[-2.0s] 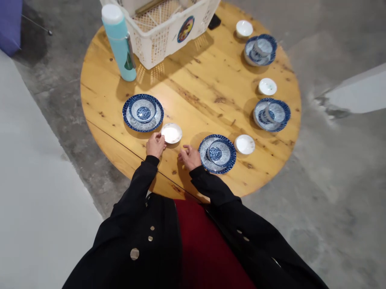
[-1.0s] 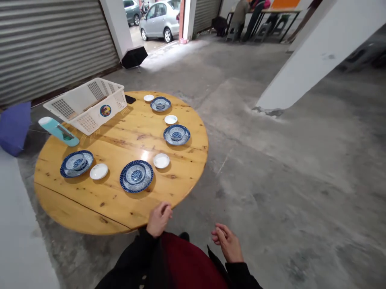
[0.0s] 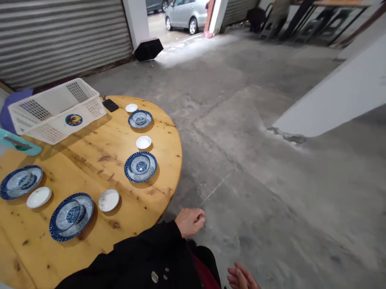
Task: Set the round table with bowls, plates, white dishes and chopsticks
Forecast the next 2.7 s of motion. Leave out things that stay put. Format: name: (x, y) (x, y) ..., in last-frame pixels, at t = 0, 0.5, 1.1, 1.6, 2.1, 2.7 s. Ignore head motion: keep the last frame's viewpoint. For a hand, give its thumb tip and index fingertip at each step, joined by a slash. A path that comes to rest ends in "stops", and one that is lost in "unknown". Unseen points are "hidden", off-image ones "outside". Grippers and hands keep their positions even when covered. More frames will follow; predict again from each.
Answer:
left hand: (203, 220)/(206, 220) (225, 167)/(226, 168) (219, 127)/(219, 130) (204, 95)/(204, 98) (178, 81)/(178, 83) (159, 81)/(160, 85)

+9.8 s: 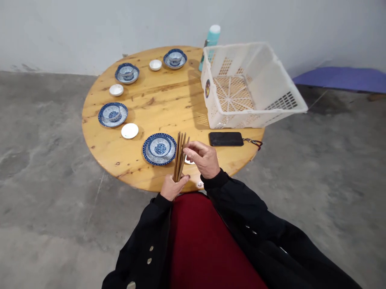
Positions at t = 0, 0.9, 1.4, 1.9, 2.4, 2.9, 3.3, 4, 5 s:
bundle of wooden chopsticks: (180, 157) (186, 160) (188, 162) (188, 160) (184, 159) (178, 163) (172, 162) (180, 165) (188, 166)
pair of wooden chopsticks: hidden hidden hidden hidden hidden (192, 157) (204, 146) (195, 152) (192, 154)
left hand: (190, 175)/(182, 182) (195, 181)/(190, 189) (196, 183)/(193, 192) (195, 175)/(190, 183) (187, 173)/(188, 181) (185, 171)/(188, 179) (181, 172)/(182, 178) (190, 175)/(190, 178) (196, 177)/(196, 181)
right hand: (184, 149)/(184, 151) (193, 150)/(194, 148) (194, 150)/(196, 150) (193, 147)/(198, 150) (194, 146)/(197, 153) (189, 153)/(191, 155) (205, 130)/(209, 135) (193, 139)/(197, 140) (186, 143)/(194, 145)

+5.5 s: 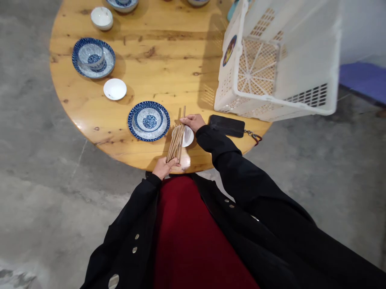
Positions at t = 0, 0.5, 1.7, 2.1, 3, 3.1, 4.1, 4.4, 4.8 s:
bundle of wooden chopsticks: (173, 147) (163, 144) (145, 156) (112, 165) (54, 207) (50, 209) (38, 146) (49, 118) (62, 98)
pair of wooden chopsticks: hidden hidden hidden (115, 165) (109, 142) (109, 141) (81, 113) (82, 104) (76, 93)
left hand: (180, 158)/(177, 163) (169, 156)/(170, 160) (151, 171)/(160, 176) (117, 176)/(131, 179) (60, 207)/(82, 200) (58, 209)/(80, 201) (46, 152)/(66, 156) (51, 128)/(70, 137) (59, 109)/(78, 120)
right hand: (177, 120)/(186, 124) (192, 125)/(194, 130) (143, 161)/(152, 162) (109, 164)/(124, 167) (106, 140)/(112, 140) (105, 139)/(111, 140) (77, 111)/(86, 120) (78, 103)/(83, 107) (72, 90)/(78, 99)

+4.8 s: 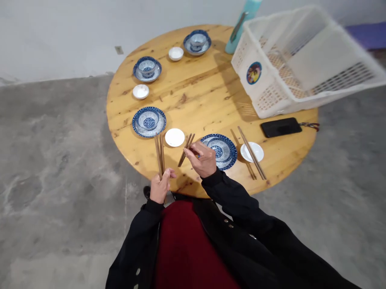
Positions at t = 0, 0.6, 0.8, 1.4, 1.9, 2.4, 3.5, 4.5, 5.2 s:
bundle of wooden chopsticks: (160, 159) (148, 148) (141, 147) (126, 149) (153, 155) (151, 159) (149, 159) (158, 149) (151, 154)
pair of wooden chopsticks: (186, 150) (151, 147) (139, 152) (129, 151) hidden hidden hidden (155, 153) (172, 143)
left hand: (169, 169)/(174, 172) (147, 161)/(155, 166) (139, 162)/(150, 168) (132, 160)/(143, 170) (159, 163)/(164, 159) unknown
right hand: (185, 149)/(187, 155) (143, 146)/(152, 153) (132, 147)/(143, 154) (122, 149)/(132, 153) (148, 155)/(151, 156) (142, 160)/(147, 154) (146, 161)/(148, 158) (152, 153)/(153, 159) (182, 126)/(186, 132)

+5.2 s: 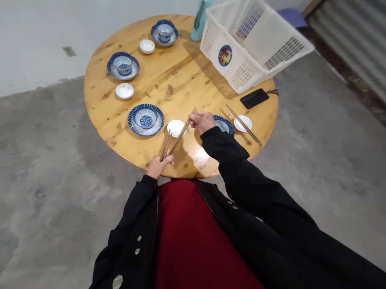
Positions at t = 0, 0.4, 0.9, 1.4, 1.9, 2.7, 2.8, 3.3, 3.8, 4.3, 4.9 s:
bundle of wooden chopsticks: (164, 150) (164, 148) (168, 149) (167, 151) (163, 155) (127, 177) (127, 176) (126, 177) (127, 176) (127, 174) (155, 158)
pair of wooden chopsticks: (183, 132) (178, 132) (177, 132) (176, 135) (177, 133) (176, 134) (177, 134) (177, 132) (177, 131) (177, 131) (176, 126)
left hand: (172, 156)/(173, 161) (173, 156)/(173, 160) (177, 153)/(178, 156) (176, 154)/(177, 157) (170, 154)/(171, 159) (135, 171)/(138, 172) (135, 171)/(138, 172) (135, 174)/(137, 174) (136, 173)/(138, 174) (136, 171)/(139, 171) (165, 161)/(172, 167)
right hand: (187, 114)/(193, 118) (179, 114)/(185, 114) (176, 115)/(180, 114) (177, 116)/(180, 117) (186, 112)/(188, 116) (173, 128)/(179, 132) (172, 129)/(178, 131) (175, 127)/(177, 129) (175, 126)/(178, 129) (174, 130)/(175, 136) (158, 154)/(156, 156)

